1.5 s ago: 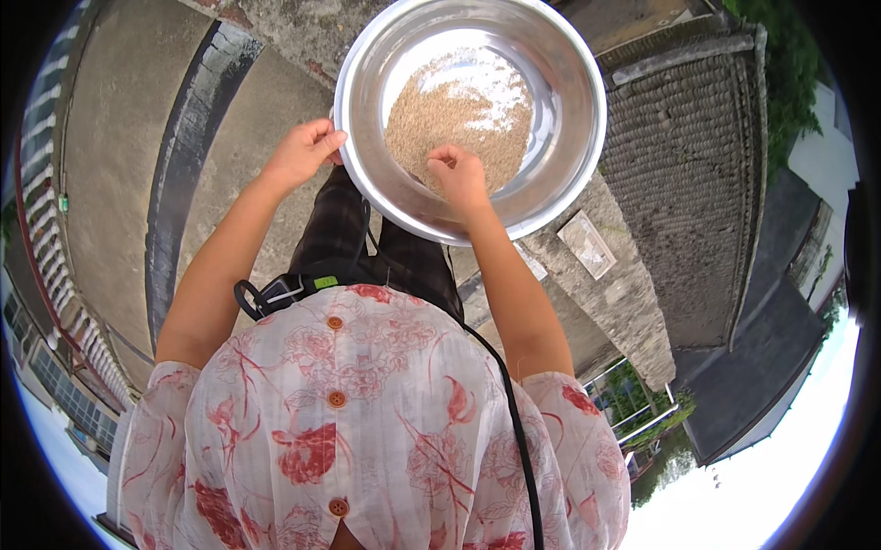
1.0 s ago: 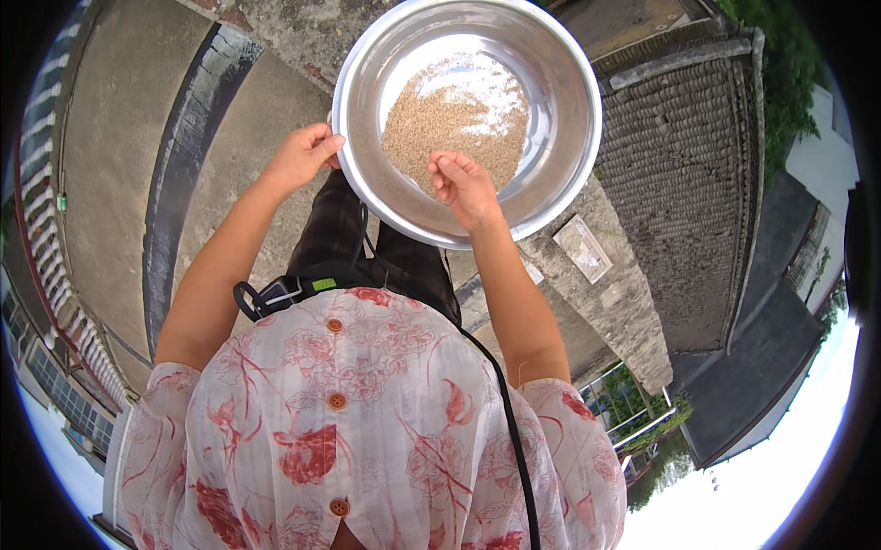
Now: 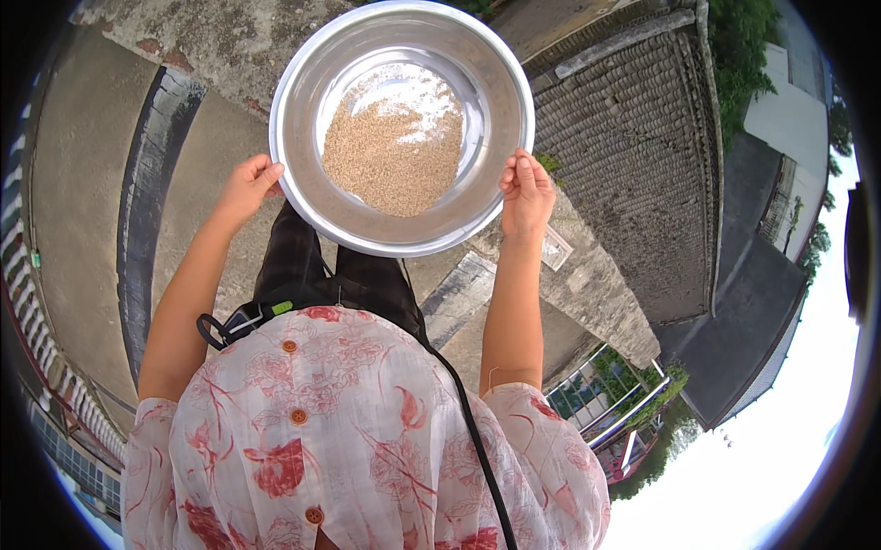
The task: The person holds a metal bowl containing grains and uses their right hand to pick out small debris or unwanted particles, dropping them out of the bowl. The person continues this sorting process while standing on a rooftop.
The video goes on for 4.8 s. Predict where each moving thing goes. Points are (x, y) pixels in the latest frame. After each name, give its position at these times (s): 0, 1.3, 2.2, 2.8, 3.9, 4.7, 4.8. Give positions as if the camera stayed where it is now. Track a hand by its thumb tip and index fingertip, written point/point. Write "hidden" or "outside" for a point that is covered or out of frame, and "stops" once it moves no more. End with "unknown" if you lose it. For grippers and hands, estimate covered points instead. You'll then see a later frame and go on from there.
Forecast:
right hand: (522, 160)/(516, 152) (443, 164)/(444, 158) (424, 158)/(430, 158) (427, 155)/(419, 156) (444, 176)/(446, 174) (562, 142)/(561, 135) (514, 132)/(514, 128)

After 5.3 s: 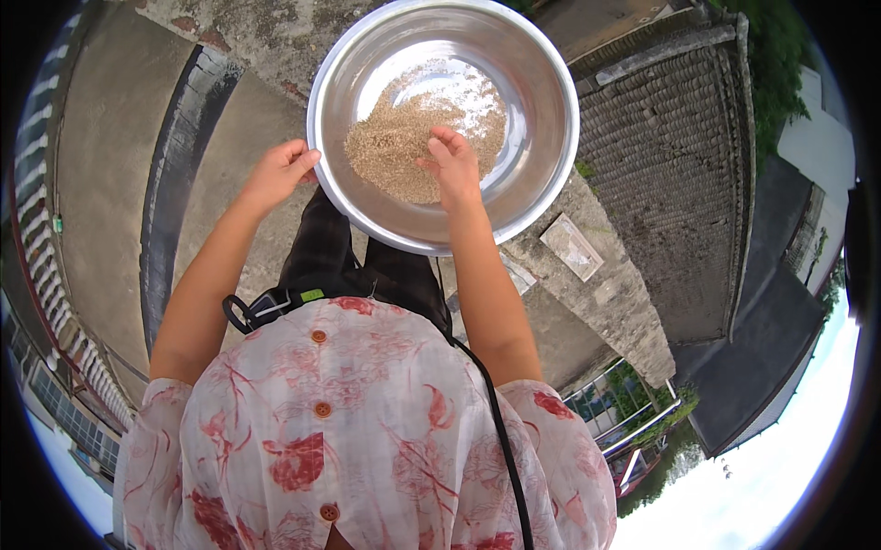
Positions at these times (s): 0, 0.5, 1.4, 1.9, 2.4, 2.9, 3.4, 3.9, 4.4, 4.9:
metal bowl of grains: (442, 126) (443, 123) (442, 122) (441, 123) (444, 123) (443, 122) (447, 124) (446, 122) (441, 118) (618, 255)
left hand: (315, 153)/(319, 161) (319, 151)/(323, 160) (323, 154)/(326, 162) (322, 154)/(325, 163) (318, 150)/(321, 159) (319, 145)/(321, 153) (330, 143)/(332, 147) (341, 146)/(345, 128) (328, 132)/(336, 120) (475, 208)/(487, 169)
right hand: (432, 138)/(432, 131) (410, 187)/(411, 176) (400, 91)/(404, 81) (413, 103)/(404, 105) (419, 125)/(416, 117) (435, 175)/(431, 163) (501, 207)/(523, 196) (463, 225)/(471, 218) (452, 212)/(450, 207) (555, 347)/(552, 331)

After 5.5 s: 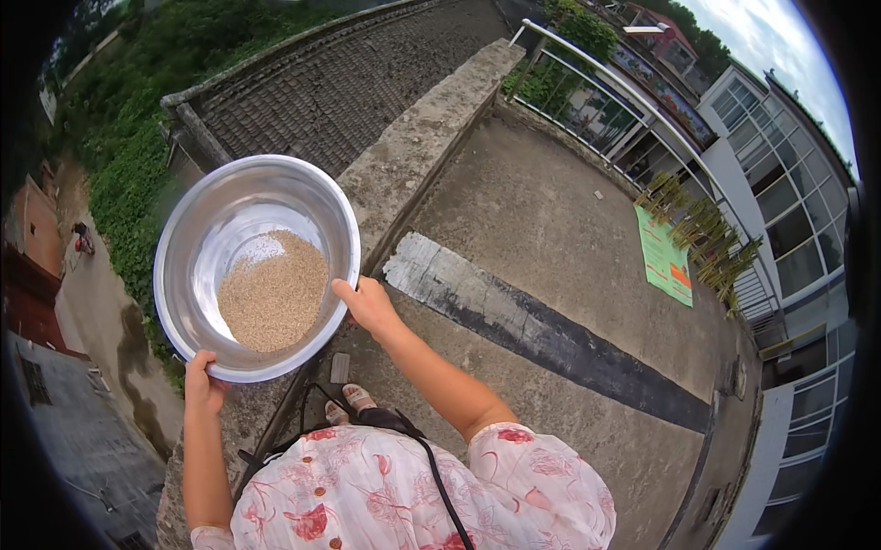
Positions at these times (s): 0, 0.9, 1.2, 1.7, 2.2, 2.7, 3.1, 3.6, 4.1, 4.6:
metal bowl of grains: (257, 269) (364, 190) (427, 168) (500, 128) (538, 100) (544, 85) (554, 74) (546, 60) (536, 53) (541, 33)
left hand: (211, 353)/(215, 345) (311, 258)/(312, 249) (382, 220)/(379, 215) (466, 148)/(462, 147) (514, 111)/(510, 112) (534, 97)/(528, 97) (545, 83)/(540, 83) (546, 70)/(539, 70) (541, 63)/(535, 63) (537, 38)/(532, 39)
right hand: (337, 283)/(340, 298) (561, 350)/(556, 346) (589, 304)/(584, 302) (621, 265)/(617, 263) (628, 222)/(624, 222) (626, 147)/(622, 147) (629, 136)/(627, 136) (618, 117)/(616, 117) (597, 79)/(594, 80) (582, 53)/(579, 54)

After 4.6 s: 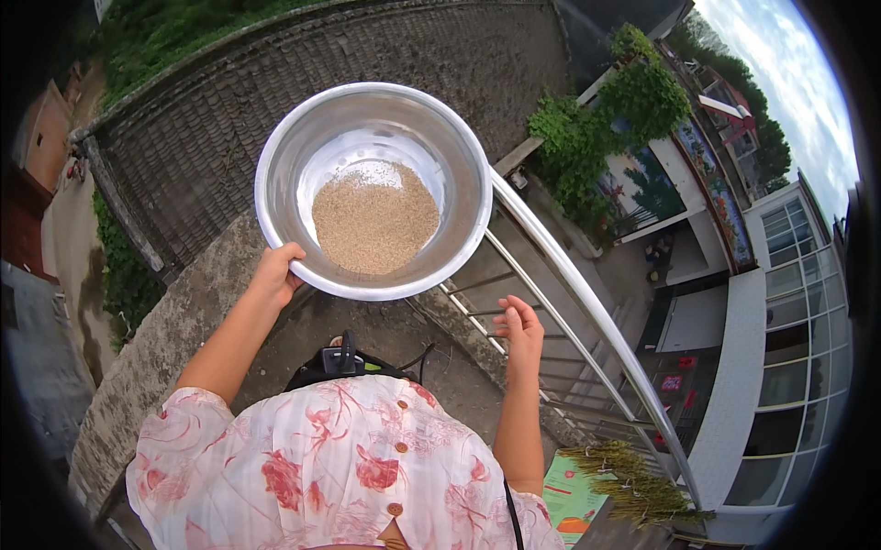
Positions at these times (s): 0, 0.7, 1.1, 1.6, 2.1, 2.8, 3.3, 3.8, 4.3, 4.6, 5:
metal bowl of grains: (373, 192) (461, 170) (463, 169) (465, 157) (457, 154) stops
left hand: (300, 250)/(303, 237) (388, 198)/(382, 195) (391, 167)/(389, 172) (394, 172)/(396, 175) (396, 174)/(394, 176) (395, 175)/(394, 177) (395, 174)/(394, 176) (393, 175)/(391, 177) (393, 177)/(391, 181) (396, 175)/(395, 179) (398, 177)/(398, 179)
right hand: (512, 308)/(510, 297) (536, 213)/(536, 205) (548, 200)/(546, 194) (446, 152)/(439, 148) (432, 159)/(433, 159) (450, 159)/(450, 159) (435, 161)/(437, 163) (489, 146)/(488, 137) (580, 190)/(581, 189) (437, 157)/(435, 157) (433, 161)/(433, 163)

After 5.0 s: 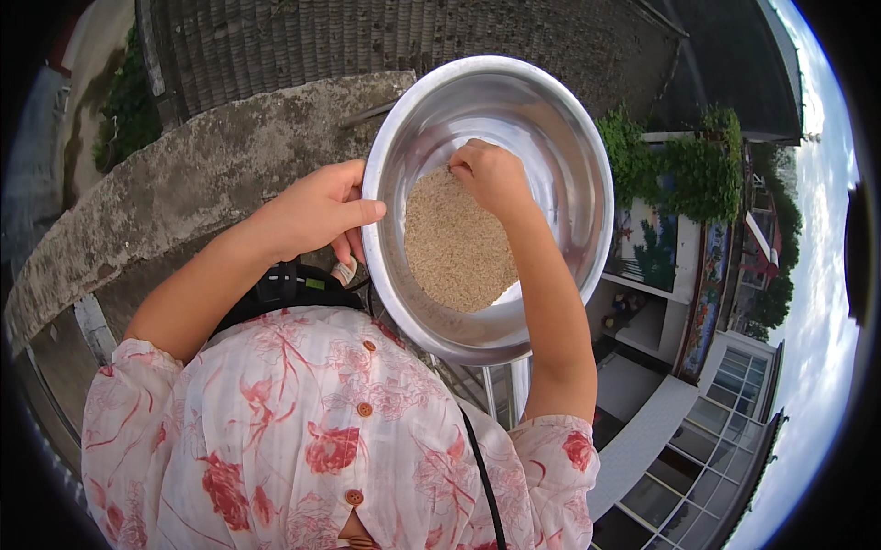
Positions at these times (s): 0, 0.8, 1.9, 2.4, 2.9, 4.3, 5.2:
left hand: (384, 205)/(389, 195) (387, 204)/(391, 192) (375, 182)/(380, 195) (381, 191)/(385, 205) (377, 188)/(381, 200) (373, 183)/(377, 194) (378, 155)/(379, 160)
right hand: (460, 165)/(458, 166) (505, 198)/(507, 200) (502, 228)/(500, 221) (480, 218)/(482, 217) (499, 219)/(494, 225) (533, 226)/(536, 219) (532, 194)/(534, 191)

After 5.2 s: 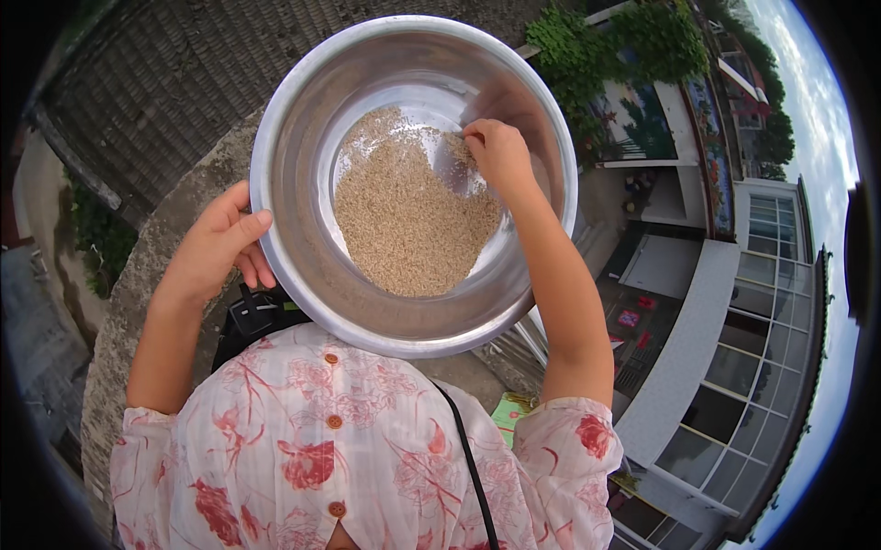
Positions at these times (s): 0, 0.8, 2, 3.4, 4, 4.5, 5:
right hand: (469, 139)/(470, 134) (491, 137)/(491, 142) (471, 214)/(470, 209) (481, 210)/(474, 208) (472, 212)/(471, 211) (482, 212)/(476, 219) (477, 214)/(474, 211)

